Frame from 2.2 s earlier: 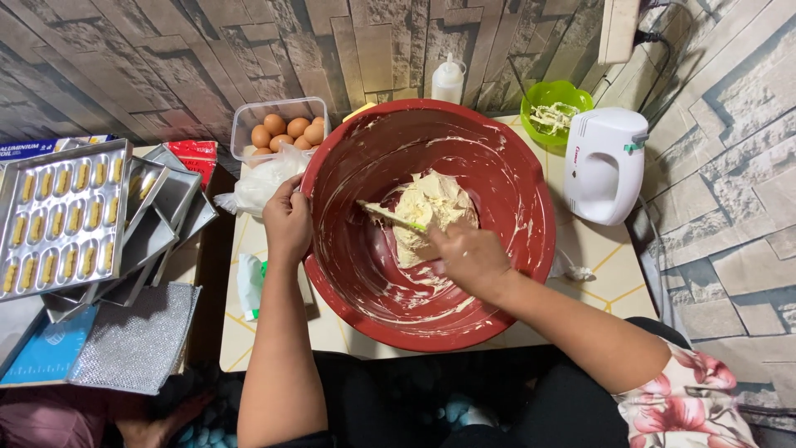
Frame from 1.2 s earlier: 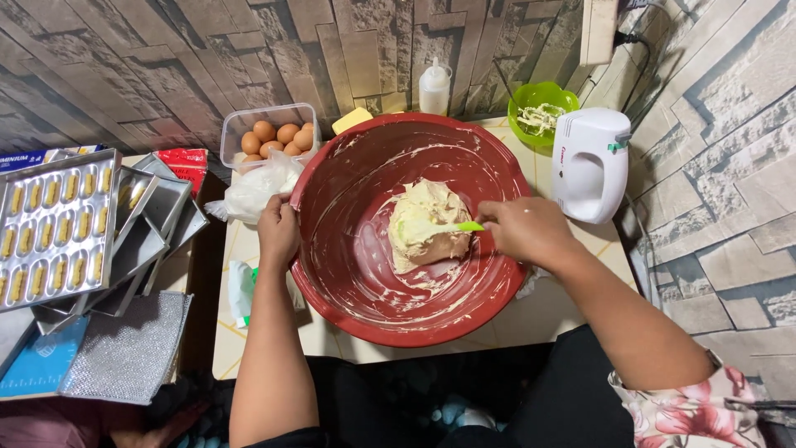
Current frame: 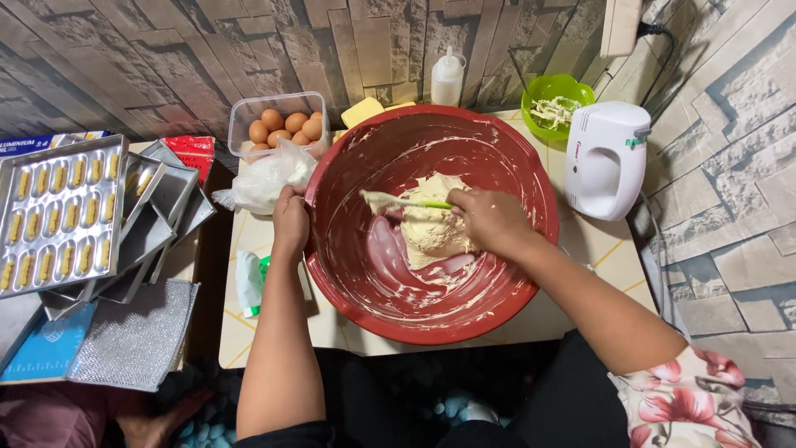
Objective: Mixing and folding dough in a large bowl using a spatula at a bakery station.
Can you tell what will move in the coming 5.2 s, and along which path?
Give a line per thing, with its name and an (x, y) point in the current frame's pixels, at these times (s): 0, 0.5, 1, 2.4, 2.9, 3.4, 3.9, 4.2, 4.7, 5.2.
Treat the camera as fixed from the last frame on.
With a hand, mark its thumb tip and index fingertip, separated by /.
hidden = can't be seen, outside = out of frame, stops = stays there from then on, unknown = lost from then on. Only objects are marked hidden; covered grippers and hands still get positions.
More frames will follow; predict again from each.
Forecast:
large red mixing bowl: (430, 224) (436, 231) (443, 241) (457, 246) (465, 246) (459, 245) stops
green-handled spatula: (417, 203) (401, 235) (441, 249) (409, 241) (418, 254) (418, 231) (415, 239) (416, 220) (415, 228) (430, 189)
pale yellow dough: (437, 223) (445, 215) (454, 228) (471, 222) stops
left hand: (299, 201)/(309, 195) (303, 197)/(309, 197) (296, 205)/(310, 197) (335, 228)/(335, 225) (332, 206)/(337, 197) (337, 246)/(338, 247) (335, 203)/(341, 198) (336, 223)/(336, 219) (338, 203)/(340, 193) (337, 226)/(334, 216)
right hand: (455, 213)/(449, 208) (430, 258)/(437, 238) (487, 241)/(474, 226) (442, 263)/(443, 259) (455, 278)/(454, 272) (448, 260)/(448, 251) (449, 265)/(445, 257) (447, 248)/(448, 241) (447, 258)/(444, 248) (461, 223)/(462, 217)

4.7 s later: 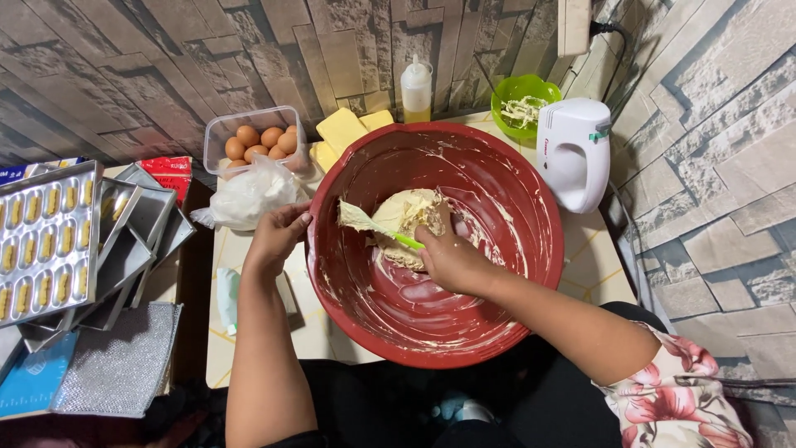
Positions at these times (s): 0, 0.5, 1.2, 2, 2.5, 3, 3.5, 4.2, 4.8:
large red mixing bowl: (434, 244) (434, 242) (438, 236) (438, 235) (441, 236) (433, 239) (421, 244) (411, 234) (404, 229)
green-handled spatula: (389, 233) (401, 193) (426, 257) (420, 221) (399, 258) (431, 215) (468, 194) (421, 208) (431, 239)
left hand: (314, 213)/(316, 203) (314, 236)/(311, 226) (319, 230)/(318, 215) (320, 231)/(319, 216) (319, 233)/(318, 219) (316, 226)/(315, 214) (293, 241)/(300, 243) (289, 240)/(295, 237) (277, 208)/(284, 211)
right hand: (422, 260)/(419, 250) (433, 224)/(435, 218) (468, 246)/(458, 240) (466, 225)/(465, 224) (428, 291)/(425, 265) (466, 213)/(467, 211) (520, 192)/(516, 195) (456, 224)/(443, 218) (469, 249)/(466, 241)

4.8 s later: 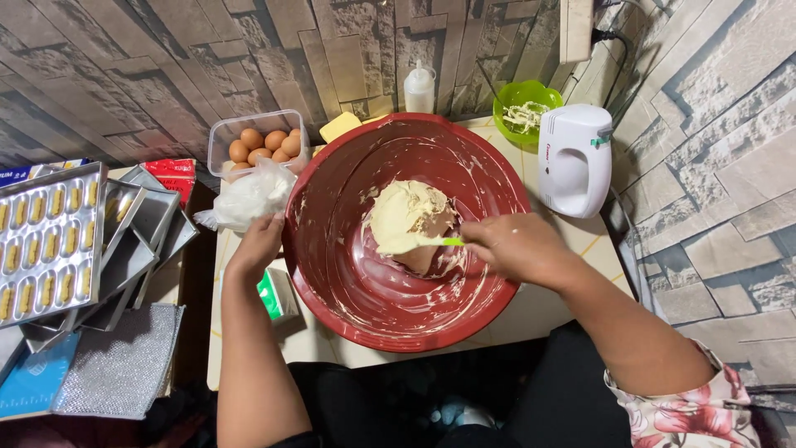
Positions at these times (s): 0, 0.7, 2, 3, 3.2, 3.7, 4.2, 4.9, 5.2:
large red mixing bowl: (407, 231) (398, 228) (399, 223) (402, 219) (405, 232) (409, 233) (414, 218) (415, 224) (422, 213)
green-handled spatula: (435, 241) (425, 247) (433, 249) (423, 219) (440, 239) (478, 206) (420, 220) (475, 211) (454, 206)
pale yellow dough: (412, 224) (408, 223) (414, 223) (415, 230) (421, 240) (425, 244) (422, 239) (428, 248) (430, 240)
left hand: (282, 210)/(288, 212) (284, 208)/(281, 194) (277, 200)/(274, 193) (279, 196)/(278, 181) (277, 191)/(276, 179) (297, 252)/(292, 231) (299, 204)/(296, 187) (303, 250)/(299, 234) (306, 199)/(305, 184)
right hand: (473, 252)/(470, 244) (457, 264)/(453, 264) (464, 258)/(462, 252) (446, 229)/(445, 226) (470, 246)/(467, 244) (499, 208)/(496, 207) (444, 224)/(443, 222) (507, 211)/(507, 211) (479, 216)/(477, 217)

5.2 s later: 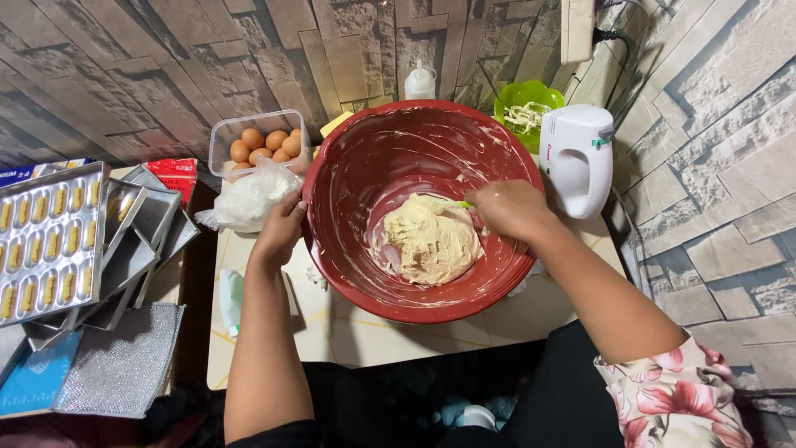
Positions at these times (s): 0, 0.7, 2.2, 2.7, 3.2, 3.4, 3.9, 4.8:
large red mixing bowl: (423, 212) (416, 218) (415, 224) stops
green-handled spatula: (455, 204) (481, 242) (448, 258) (450, 250) (427, 216) (454, 210) (428, 243) (470, 208)
pale yellow dough: (430, 239) (419, 248) (406, 258) stops
left hand: (307, 197)/(306, 183) (291, 192)/(290, 185) (289, 195)/(298, 186) stops
right hand: (480, 215)/(478, 216) (521, 246)/(517, 246) (507, 249)/(489, 254) (490, 246)/(486, 244) (457, 221)/(449, 222) (490, 212)/(475, 210) (453, 250)/(450, 250) (496, 214)/(486, 213)

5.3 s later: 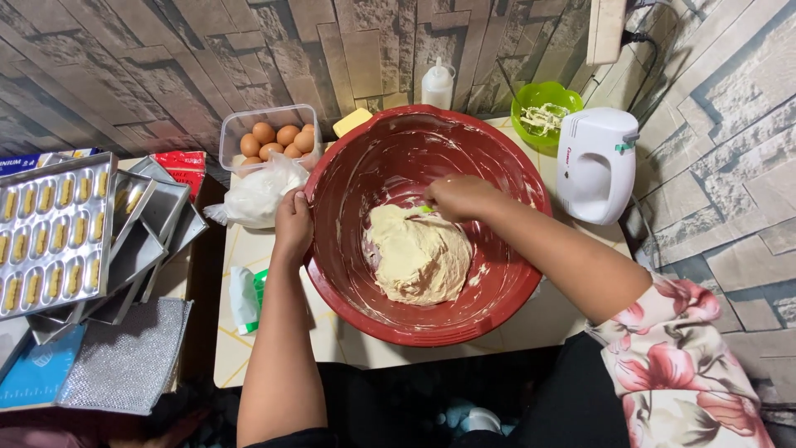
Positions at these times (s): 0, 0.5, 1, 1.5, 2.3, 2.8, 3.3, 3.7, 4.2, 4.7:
green-handled spatula: (417, 210) (407, 255) (467, 255) (462, 194) (401, 231) (466, 187) (411, 198) (407, 243) (435, 185) (406, 219)
right hand: (441, 213)/(438, 215) (441, 253)/(437, 253) (510, 255)/(509, 256) (488, 204)/(482, 200) (438, 224)/(423, 229) (493, 217)/(493, 209) (440, 218)/(435, 215) (453, 245)/(435, 240) (470, 212)/(456, 204) (449, 232)/(429, 223)

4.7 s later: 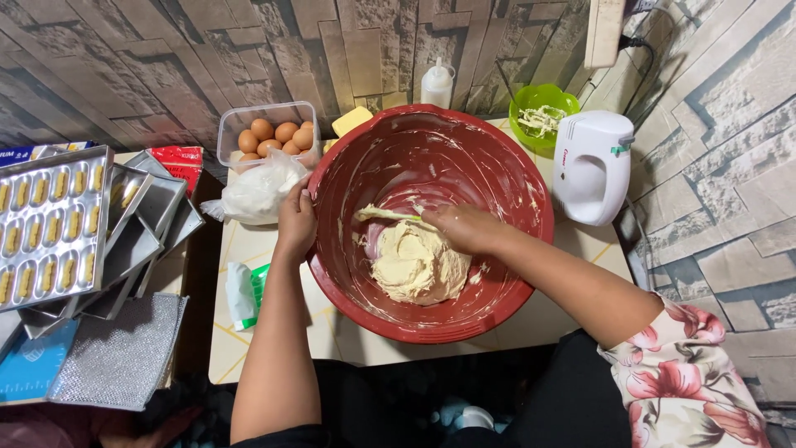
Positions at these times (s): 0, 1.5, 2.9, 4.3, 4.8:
green-handled spatula: (404, 218) (426, 182) (494, 228) (438, 275) (493, 202)
left hand: (302, 189)/(311, 173) (303, 188)/(312, 172) (301, 189)/(317, 181) (300, 190)/(314, 202) (302, 184)/(308, 206)
right hand: (447, 231)/(427, 222) (466, 212)/(451, 201) (560, 233)/(538, 222) (493, 289)/(470, 285) (553, 217)/(533, 200)

